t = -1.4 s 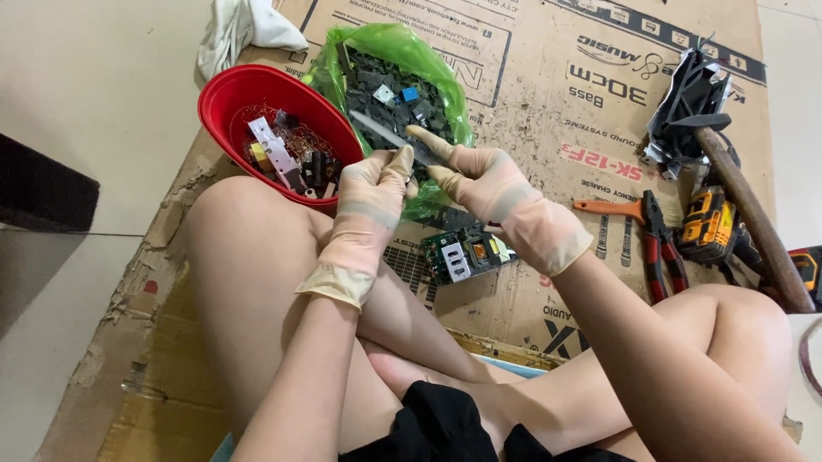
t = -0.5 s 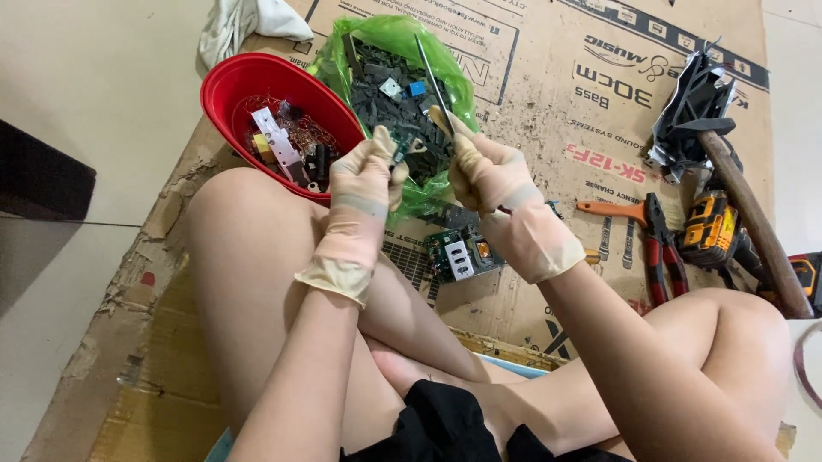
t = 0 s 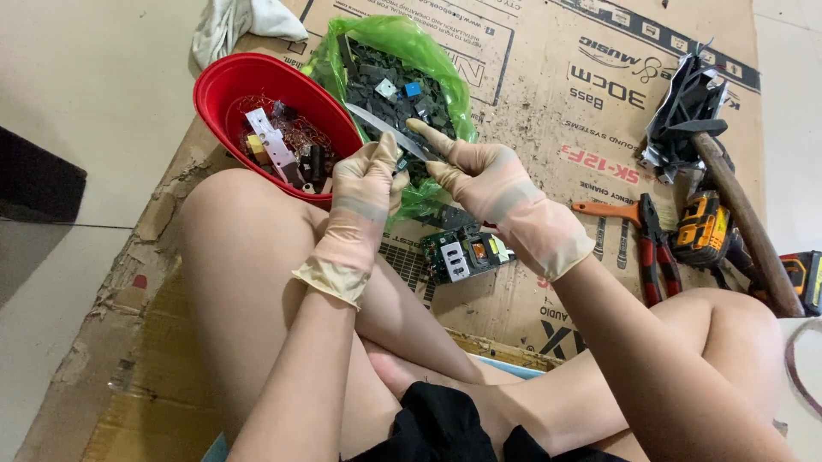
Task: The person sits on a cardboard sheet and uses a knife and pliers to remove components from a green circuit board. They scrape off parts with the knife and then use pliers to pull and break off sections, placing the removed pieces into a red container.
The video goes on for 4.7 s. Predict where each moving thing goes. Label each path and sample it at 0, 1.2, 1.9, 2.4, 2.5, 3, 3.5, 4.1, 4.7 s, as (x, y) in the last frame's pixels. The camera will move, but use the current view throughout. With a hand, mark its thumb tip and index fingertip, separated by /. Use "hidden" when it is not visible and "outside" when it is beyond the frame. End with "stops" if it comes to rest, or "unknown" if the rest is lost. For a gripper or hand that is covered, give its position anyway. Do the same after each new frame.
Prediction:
yellow-handled knife: (421, 153) (423, 144) (415, 150) (436, 109) (435, 114) (437, 132) (420, 152) (448, 144) (437, 158)
small green circuit board piece with yellow transformer: (399, 163) (400, 157) (401, 165) (394, 147) (392, 146) (398, 147) (405, 158) (413, 163) (418, 169)
left hand: (385, 130)/(394, 164) (418, 154)/(403, 162) (411, 173)/(400, 166) (405, 153)/(398, 160) (404, 152)/(394, 159) (411, 152)/(402, 154) (424, 158)/(421, 153) (432, 174)/(431, 164) (439, 182)/(433, 159)
right hand: (432, 174)/(419, 132) (433, 164)/(417, 149) (428, 167)/(412, 156) (437, 114)/(443, 83) (436, 117)/(430, 98) (439, 130)/(429, 158) (422, 162)/(424, 126) (447, 163)/(443, 133) (445, 175)/(437, 140)

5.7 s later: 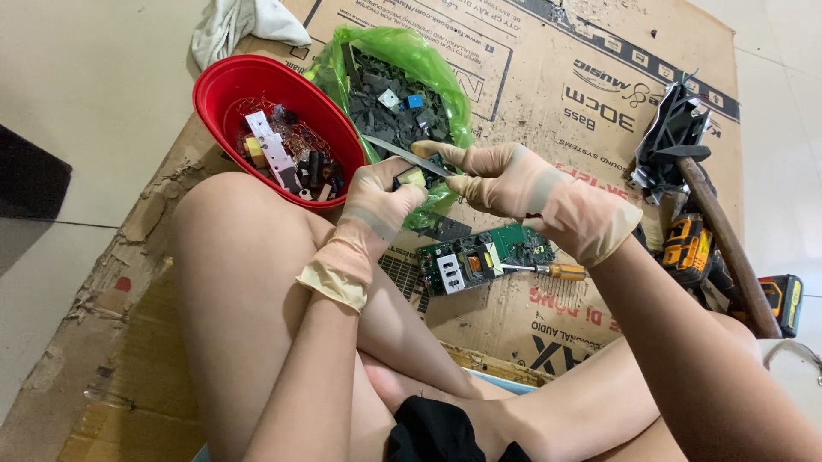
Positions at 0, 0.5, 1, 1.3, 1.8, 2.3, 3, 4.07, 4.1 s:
yellow-handled knife: (442, 172) (444, 170) (442, 178) (446, 178) (439, 177) (450, 133) (470, 162) (529, 215) (532, 218)
small green circuit board piece with yellow transformer: (414, 177) (417, 182) (412, 181) (415, 181) (411, 181) (405, 166) (421, 174) (469, 208) (471, 208)
left hand: (419, 190)/(430, 175) (420, 197)/(431, 177) (415, 194)/(426, 179) (414, 196)/(426, 185) (413, 197)/(426, 178) (404, 189)/(410, 173) (439, 198)/(431, 182) (473, 211)/(474, 207) (475, 211)/(475, 207)
right hand: (455, 190)/(429, 157) (455, 184)/(440, 160) (454, 196)/(429, 167) (453, 194)/(430, 168) (447, 190)/(438, 162) (450, 138)/(452, 111) (449, 169)/(451, 171) (477, 209)/(483, 223) (479, 212)/(484, 225)

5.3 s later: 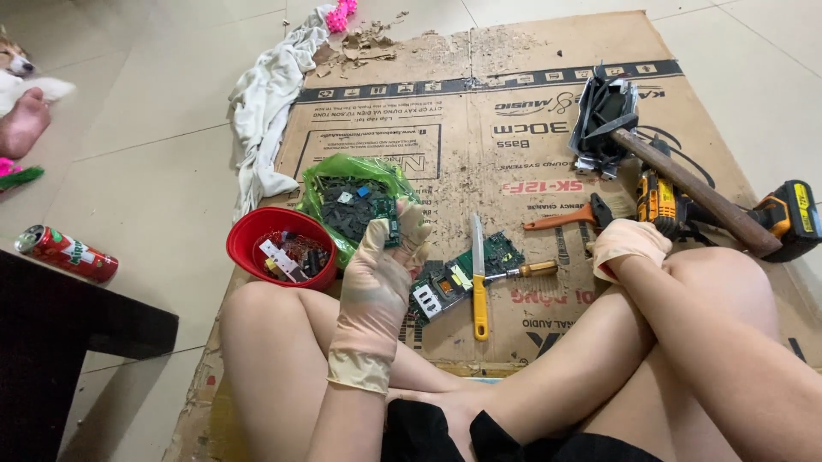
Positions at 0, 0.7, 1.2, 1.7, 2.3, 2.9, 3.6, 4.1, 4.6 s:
red and black pliers: (614, 234) (472, 280) (441, 296) (438, 295) (431, 298) (448, 284) (458, 261) (481, 296) (482, 293)
small green circuit board piece with yellow transformer: (389, 231) (355, 213) (387, 234) (392, 234) (394, 243) (390, 239) (388, 286) (406, 265) (406, 266)
left hand: (384, 214)/(392, 212) (366, 220)/(362, 200) (395, 239)/(394, 223) (402, 242)/(400, 224) (405, 251)/(406, 228) (391, 239)/(389, 246) (379, 269)/(381, 285) (390, 279)/(392, 209) (430, 283)/(419, 251)
right hand: (618, 241)/(631, 245) (473, 284)/(464, 286) (446, 309)/(443, 317) (447, 313)/(442, 315) (426, 312)/(433, 303) (456, 328)/(445, 305) (460, 265)/(456, 245) (491, 342)/(483, 329) (502, 336)/(490, 330)

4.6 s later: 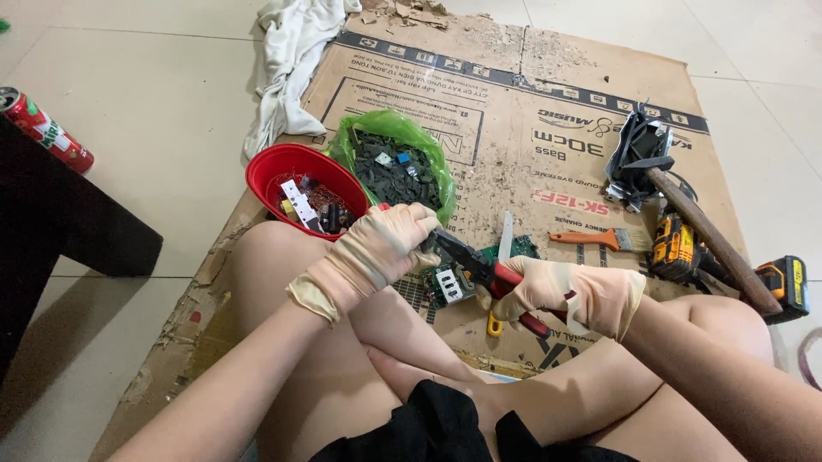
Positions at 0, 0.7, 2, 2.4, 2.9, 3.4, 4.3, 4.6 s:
red and black pliers: (495, 276) (491, 254) (390, 226) (392, 228) (383, 230) (443, 251) (484, 292) (471, 287)
small green circuit board piece with yellow transformer: (421, 234) (398, 245) (352, 238) (329, 225) (299, 201) (361, 210) (403, 231) (405, 223)
left hand: (440, 256)/(437, 221) (393, 208)/(406, 243) (328, 212)/(366, 225) (301, 198)/(343, 207) (274, 175)/(318, 186) (343, 184)/(376, 198) (390, 222)/(399, 222) (395, 223)/(400, 216)
right hand: (504, 320)/(493, 313) (503, 291)/(490, 260) (419, 233)/(405, 227) (419, 258)/(412, 260) (409, 252)/(401, 253) (460, 283)/(444, 264) (492, 325)/(479, 300) (492, 327)/(474, 314)

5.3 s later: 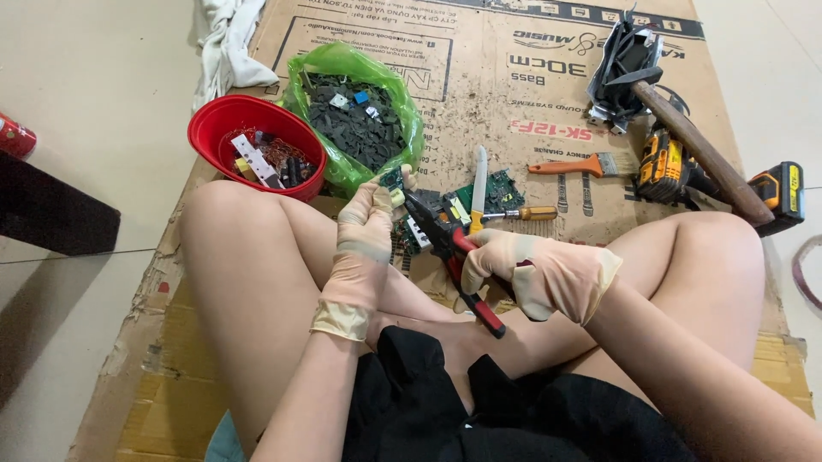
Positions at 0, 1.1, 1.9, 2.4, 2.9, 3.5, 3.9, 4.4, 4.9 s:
red and black pliers: (457, 250) (461, 224) (483, 225) (492, 180) (342, 185) (506, 159) (541, 198) (557, 198) (557, 198)
small green circuit board piece with yellow transformer: (393, 189) (388, 199) (408, 221) (392, 215) (275, 193) (302, 181) (363, 189) (422, 194) (434, 208)
left hand: (382, 192)/(394, 180) (375, 174)/(375, 188) (422, 193)/(421, 219) (387, 180)/(414, 212) (235, 170)/(282, 175) (266, 162)/(297, 162) (339, 174)/(361, 182) (402, 171)/(403, 189) (394, 177)/(394, 192)
right hand: (473, 286)/(468, 273) (476, 262)/(478, 233) (503, 226)/(500, 201) (488, 197)/(501, 180) (377, 207)/(381, 223) (490, 172)/(506, 177) (532, 203)/(534, 194) (441, 195)/(440, 207) (453, 207)/(444, 216)

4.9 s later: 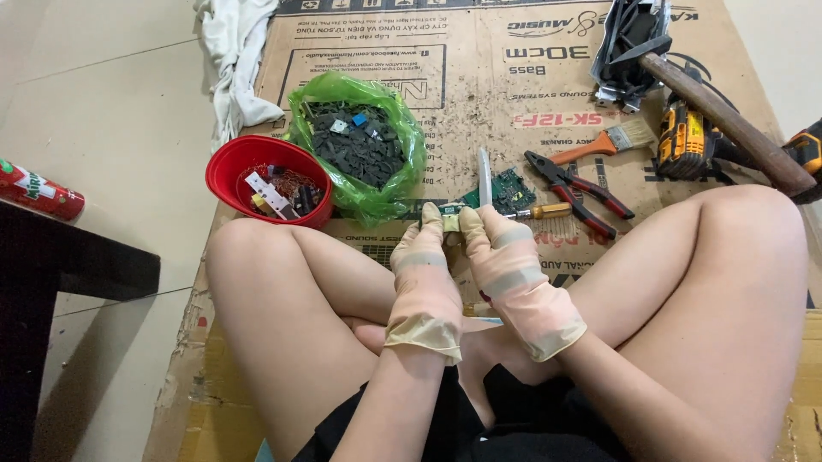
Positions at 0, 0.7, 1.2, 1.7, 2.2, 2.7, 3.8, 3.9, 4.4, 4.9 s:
red and black pliers: (574, 193) (573, 196) (575, 192) (578, 181) (475, 235) (431, 263) (448, 252) (451, 252) (470, 241) (473, 251)
small green circuit board piece with yellow transformer: (448, 218) (424, 217) (412, 218) (349, 214) (341, 217) (356, 216) (375, 230) (379, 232) (411, 246) (396, 220)
left hand: (405, 193)/(408, 208) (377, 217)/(378, 225) (362, 195)/(362, 207) (323, 205)/(325, 214) (313, 204)/(322, 218) (341, 194)/(345, 210) (360, 212)/(355, 225) (365, 213)/(359, 224) (391, 234)/(382, 236) (388, 202)/(386, 210)
right hand: (466, 216)/(460, 225) (559, 193)/(571, 199) (582, 230)/(592, 202) (590, 192)/(590, 198) (486, 268)/(482, 258) (457, 294)/(454, 284) (478, 265)/(486, 254) (485, 264)/(491, 253) (498, 231)/(501, 215) (505, 278)/(505, 271)

